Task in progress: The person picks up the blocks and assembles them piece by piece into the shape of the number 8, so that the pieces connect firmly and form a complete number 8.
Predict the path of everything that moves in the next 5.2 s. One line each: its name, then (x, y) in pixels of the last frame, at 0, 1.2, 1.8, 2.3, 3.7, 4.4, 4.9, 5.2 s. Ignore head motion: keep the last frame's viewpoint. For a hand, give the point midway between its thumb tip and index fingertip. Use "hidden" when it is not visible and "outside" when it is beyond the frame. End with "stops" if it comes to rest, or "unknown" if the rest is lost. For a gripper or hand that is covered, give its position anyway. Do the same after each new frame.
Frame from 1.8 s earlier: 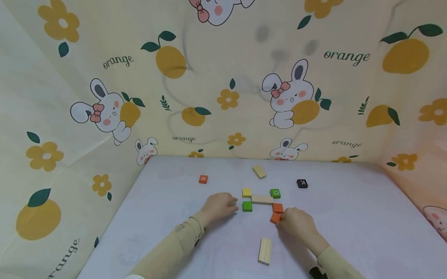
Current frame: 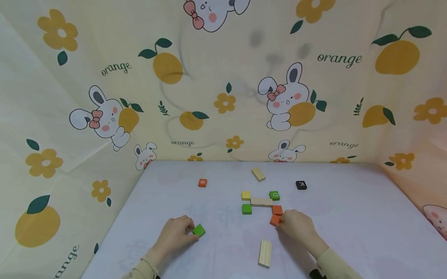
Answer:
green square block: (199, 231) (230, 228) (247, 225) (253, 221) stops
left hand: (200, 234) (231, 232) (247, 229) (253, 227) (253, 224) stops

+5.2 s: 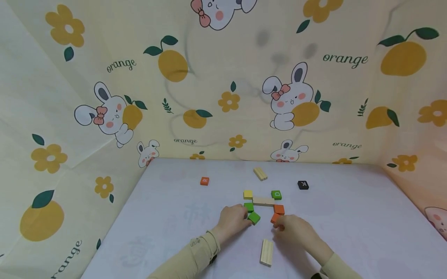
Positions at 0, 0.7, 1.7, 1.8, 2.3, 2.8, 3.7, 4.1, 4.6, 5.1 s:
light wooden plank: (267, 253) (266, 253) (266, 228) stops
black letter K block: (303, 185) (303, 185) (303, 185) (303, 185) (303, 185) (303, 185) (303, 184) (303, 185) (298, 186) (283, 186)
right hand: (280, 232) (269, 252) (272, 229) (272, 229) (271, 228) (283, 209) (311, 182) (310, 182) (304, 185) (290, 184)

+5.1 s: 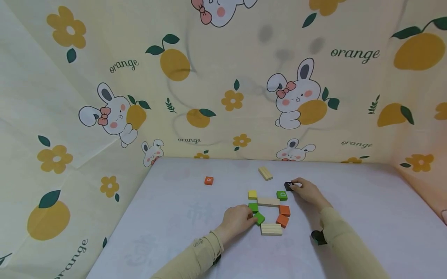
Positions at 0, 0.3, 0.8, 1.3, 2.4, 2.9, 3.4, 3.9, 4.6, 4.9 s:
black letter K block: (289, 186) (281, 185) (276, 187) stops
orange letter block: (209, 181) (209, 181) (209, 181) (209, 181) hidden (210, 180) (210, 180) (223, 182) (252, 185) (258, 186)
left hand: (257, 221) (258, 221) (258, 221) (258, 221) (222, 180) (214, 179) (214, 178) (228, 180) (257, 184) (261, 185)
right hand: (296, 185) (286, 185) (281, 184) stops

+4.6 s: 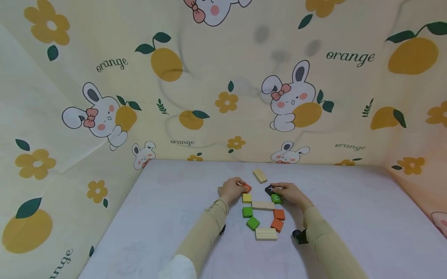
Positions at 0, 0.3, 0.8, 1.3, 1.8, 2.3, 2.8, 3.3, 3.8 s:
right hand: (276, 187) (276, 187) (277, 187) (277, 187) (275, 178) (268, 178) (270, 179) stops

